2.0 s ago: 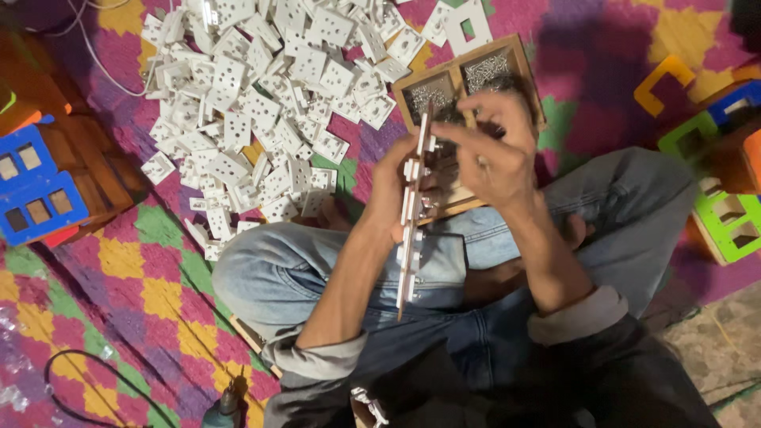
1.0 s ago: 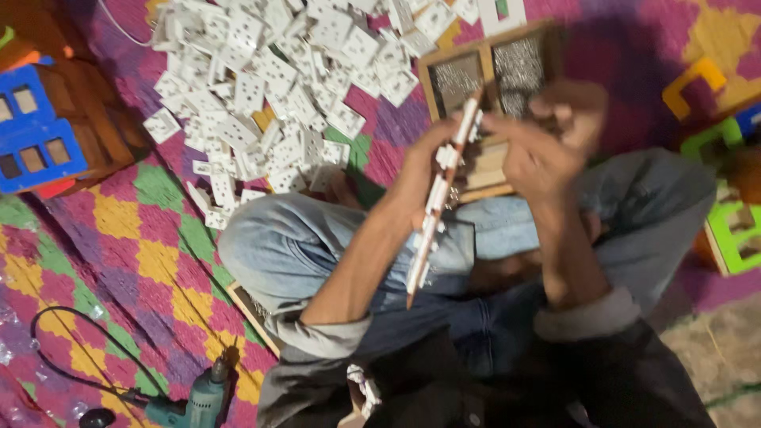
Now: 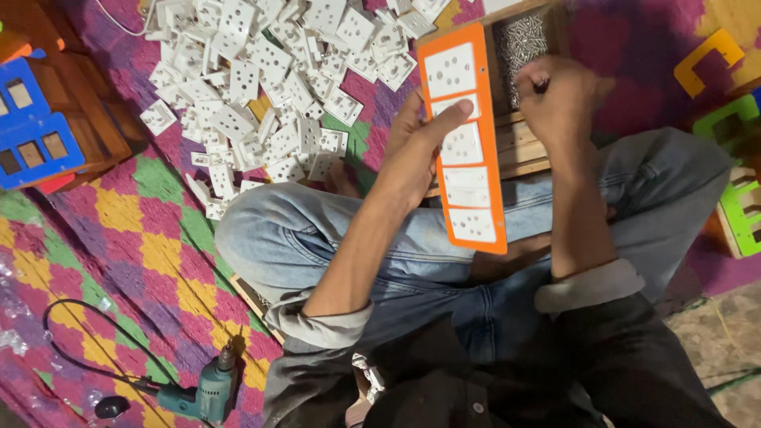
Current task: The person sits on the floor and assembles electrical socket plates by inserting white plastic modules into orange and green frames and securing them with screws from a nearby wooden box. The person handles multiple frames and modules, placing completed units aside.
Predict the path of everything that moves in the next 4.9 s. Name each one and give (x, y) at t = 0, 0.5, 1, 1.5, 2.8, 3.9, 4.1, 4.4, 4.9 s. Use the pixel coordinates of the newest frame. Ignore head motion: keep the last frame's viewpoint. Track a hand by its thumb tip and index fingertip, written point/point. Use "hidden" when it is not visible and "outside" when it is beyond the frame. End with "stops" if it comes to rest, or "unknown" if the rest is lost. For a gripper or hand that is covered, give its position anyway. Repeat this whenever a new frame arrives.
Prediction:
orange switchboard plate with white socket modules: (463, 139) (456, 110) (463, 113) (458, 126) (436, 174) (440, 191) (440, 188) (437, 186) (436, 183)
left hand: (467, 107)/(456, 85) (460, 101)/(454, 78) (469, 109)/(460, 93) (464, 113)/(457, 92) (423, 112)/(430, 125) (448, 124)/(474, 125) (445, 129)/(468, 123) (443, 117)/(469, 117) (436, 120)/(457, 112)
right hand: (526, 79)/(528, 78) (501, 82)/(498, 80) (488, 91)/(492, 84) (478, 95)/(491, 72) (486, 105)/(490, 100) (481, 145)/(478, 135) (480, 145)/(479, 132) (475, 139)/(475, 127) (471, 136)/(474, 116)

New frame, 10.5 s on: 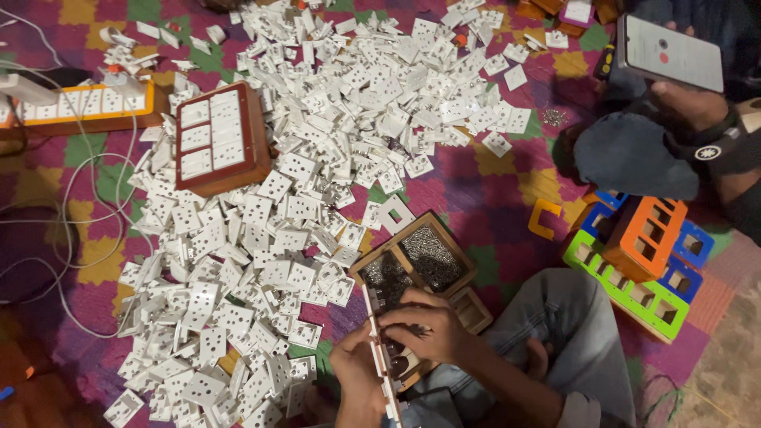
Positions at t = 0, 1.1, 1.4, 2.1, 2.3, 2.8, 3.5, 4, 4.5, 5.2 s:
orange switchboard plate with white socket modules: (382, 361) (383, 367) (380, 364) (390, 356) (396, 341) (389, 331) (375, 317) (370, 318) (346, 313) (357, 325)
left hand: (363, 323)/(380, 323) (361, 318)/(380, 321) (357, 318)/(376, 318) (357, 318)/(360, 308) (375, 323)/(360, 306) (378, 316)/(373, 303) (371, 305)/(344, 286) (376, 311)/(352, 293) (359, 308)/(326, 299) (341, 321)/(360, 293)
right hand: (388, 331)/(384, 316) (387, 329)/(385, 319) (383, 328)/(380, 318) (419, 279)/(414, 262) (423, 280)/(421, 276) (423, 267)/(420, 258) (395, 290)/(397, 283) (390, 313)/(386, 305) (390, 283)/(387, 274) (392, 288)/(389, 286)

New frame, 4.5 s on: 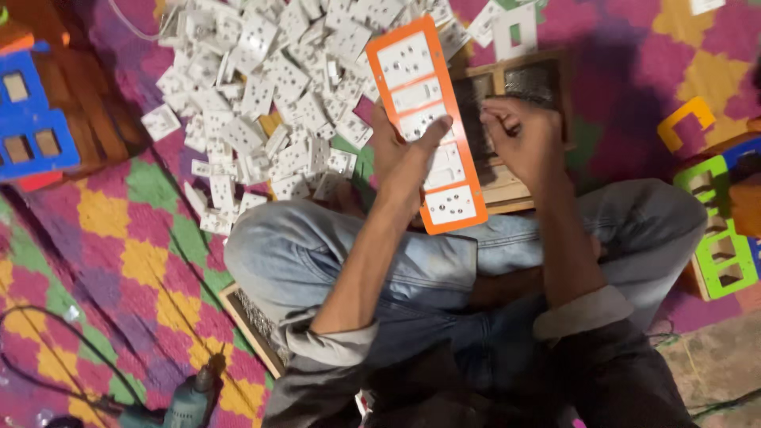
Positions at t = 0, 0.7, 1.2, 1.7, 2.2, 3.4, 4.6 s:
orange switchboard plate with white socket modules: (427, 126) (438, 143) (460, 148) (461, 147) (462, 151) stops
left hand: (446, 127)/(411, 100) (424, 129)/(458, 109) (453, 130)/(474, 127) (452, 131)/(474, 131) (452, 137)/(478, 127) (453, 136)/(477, 131) (455, 133)/(474, 137)
right hand: (487, 120)/(489, 108) (488, 125)/(487, 120) (482, 141)/(483, 134) (476, 148)/(480, 137) (475, 150)/(483, 139) (477, 147)/(483, 140) (480, 148)/(486, 144)

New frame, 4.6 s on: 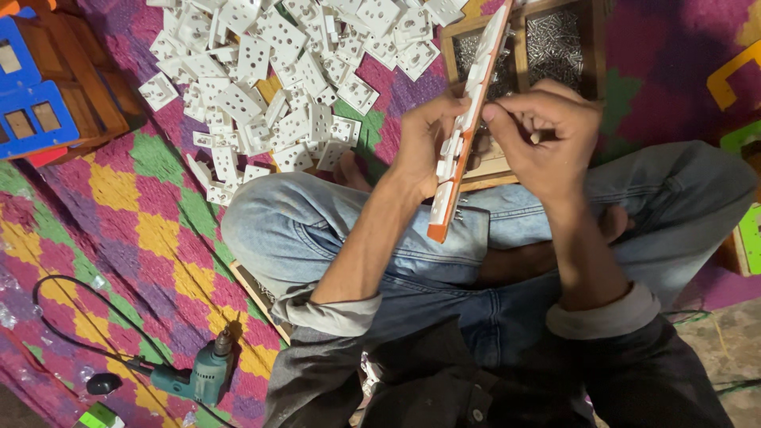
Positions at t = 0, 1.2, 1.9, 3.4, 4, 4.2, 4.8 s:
orange switchboard plate with white socket modules: (468, 120) (466, 119) (458, 95) (468, 76) (465, 75) (464, 74) (451, 70)
left hand: (462, 97)/(483, 102) (454, 104)/(480, 106) (458, 95)/(453, 79) (483, 105)/(443, 46) (484, 101)/(442, 40) (484, 100)/(443, 40) (471, 95)/(422, 42)
right hand: (489, 112)/(497, 108) (501, 108)/(498, 96) (540, 91)/(543, 83) (523, 93)/(519, 81) (497, 96)/(506, 93) (496, 100)/(505, 93) (490, 105)/(490, 87)

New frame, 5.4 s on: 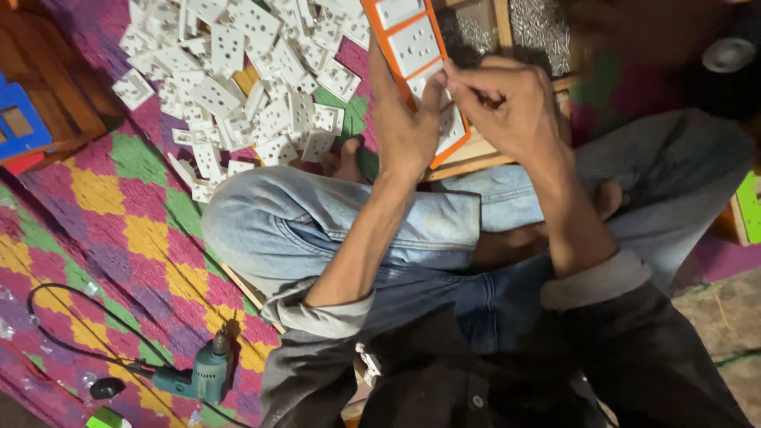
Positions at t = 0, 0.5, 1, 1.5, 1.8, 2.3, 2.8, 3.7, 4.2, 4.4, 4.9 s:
orange switchboard plate with white socket modules: (413, 50) (411, 43) (379, 47) (381, 54) (408, 69) (440, 80) (439, 77) (441, 70) (444, 76) stops
left hand: (435, 79)/(380, 30) (436, 76)/(378, 30) (412, 70)/(360, 28) (389, 69)/(382, 24) (396, 65)/(419, 52) (421, 82)/(453, 85) (422, 84)/(451, 88) (419, 81)/(447, 87) (424, 84)/(450, 86) (424, 83)/(448, 88) (430, 86)/(455, 84)
right hand: (451, 91)/(449, 72) (454, 86)/(447, 71) (464, 88)/(451, 73) (461, 79)/(461, 63) (466, 74)/(460, 59) (461, 86)/(487, 64) (454, 82)/(475, 66) (455, 98)/(460, 81) (457, 101)/(462, 84) (454, 98)/(460, 84) (455, 103)/(464, 91)

